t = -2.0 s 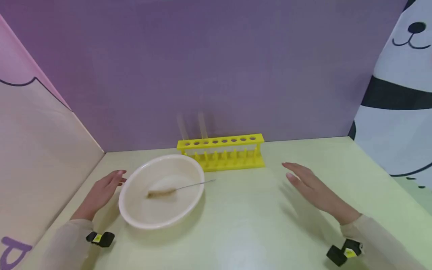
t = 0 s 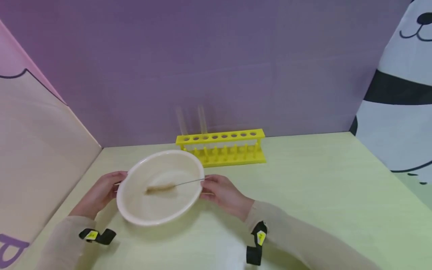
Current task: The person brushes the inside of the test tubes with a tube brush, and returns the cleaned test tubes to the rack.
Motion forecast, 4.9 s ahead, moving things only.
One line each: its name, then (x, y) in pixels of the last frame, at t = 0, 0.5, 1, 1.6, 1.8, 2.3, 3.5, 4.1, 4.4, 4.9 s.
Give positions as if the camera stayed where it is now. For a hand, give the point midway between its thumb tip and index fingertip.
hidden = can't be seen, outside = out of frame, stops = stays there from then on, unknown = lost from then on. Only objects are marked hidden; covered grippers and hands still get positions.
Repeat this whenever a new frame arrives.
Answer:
white plastic basin: (161, 187) (161, 188) (164, 189) (174, 190) (178, 191) (187, 191) (211, 189) (219, 189) (222, 189) (226, 188)
wire-handled tube brush: (180, 184) (180, 184) (182, 185) (192, 188) (195, 187) (204, 188) (225, 186) (233, 186) (236, 185) (239, 185)
left hand: (131, 174) (132, 175) (137, 177) (145, 178) (148, 179) (156, 179) (176, 178) (184, 177) (187, 177) (190, 176)
right hand: (201, 182) (201, 181) (204, 182) (215, 183) (219, 184) (228, 184) (251, 182) (260, 182) (262, 181) (266, 181)

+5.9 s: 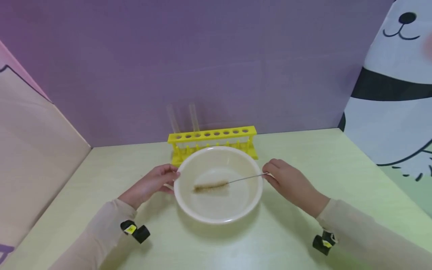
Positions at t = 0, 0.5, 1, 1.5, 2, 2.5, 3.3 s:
left hand: (181, 174) (177, 162) (181, 148) (190, 130) (194, 123) (195, 120) unknown

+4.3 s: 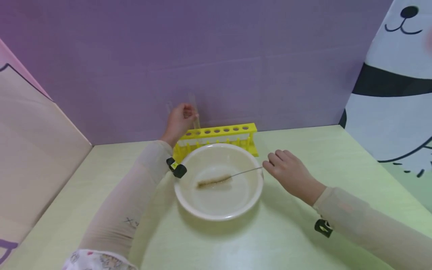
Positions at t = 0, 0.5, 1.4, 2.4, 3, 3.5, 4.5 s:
wire-handled tube brush: (235, 175) (235, 174) (244, 171) (255, 166) (258, 156) (258, 153) (257, 146)
clear glass test tube: (196, 118) (188, 107) (172, 113) (164, 150) (168, 161) (174, 165) (181, 164)
left hand: (197, 112) (189, 101) (176, 113) (170, 150) (178, 162) (182, 167) (187, 165)
right hand: (272, 165) (273, 166) (282, 162) (294, 151) (300, 143) (302, 138) (305, 132)

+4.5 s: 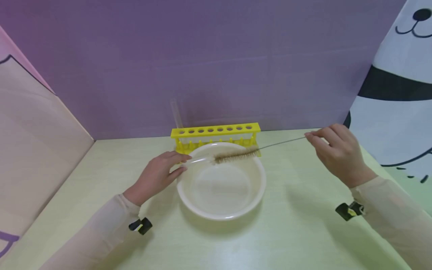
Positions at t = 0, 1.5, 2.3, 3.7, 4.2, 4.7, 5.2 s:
right hand: (311, 135) (312, 138) (312, 137) (307, 141) (306, 140) (305, 141) (303, 144)

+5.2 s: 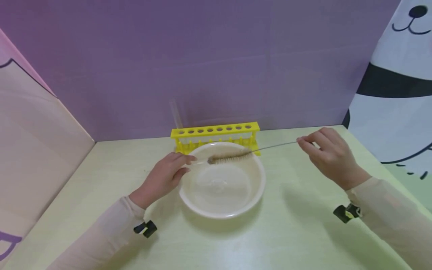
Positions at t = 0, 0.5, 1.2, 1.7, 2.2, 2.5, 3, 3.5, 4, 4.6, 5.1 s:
wire-handled tube brush: (255, 150) (250, 155) (248, 157) (246, 156) (247, 157) (246, 158) (247, 161) (245, 161) (242, 161) (238, 161) (234, 162)
clear glass test tube: (184, 164) (184, 167) (182, 168) (181, 168) (183, 168) (183, 168) (184, 169) (185, 169) (189, 169) (190, 168) (193, 169)
left hand: (194, 166) (196, 168) (196, 169) (195, 169) (197, 170) (199, 170) (200, 171) (202, 171) (206, 171) (207, 170) (210, 170)
right hand: (302, 141) (297, 144) (296, 149) (291, 151) (292, 151) (292, 154) (291, 157) (288, 159) (287, 159) (283, 159) (280, 160)

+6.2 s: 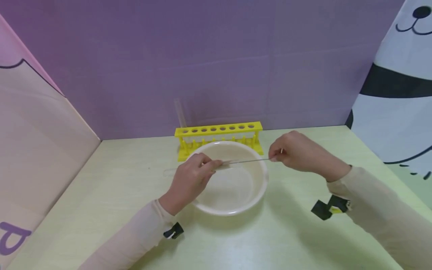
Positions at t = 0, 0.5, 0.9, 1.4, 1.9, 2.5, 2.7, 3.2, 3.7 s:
wire-handled tube brush: (228, 164) (223, 164) (220, 166) (217, 167) (215, 168) (212, 169) stops
right hand: (273, 161) (267, 163) (263, 165) (259, 168) (256, 168) (253, 169) (252, 169) (251, 170) (252, 174)

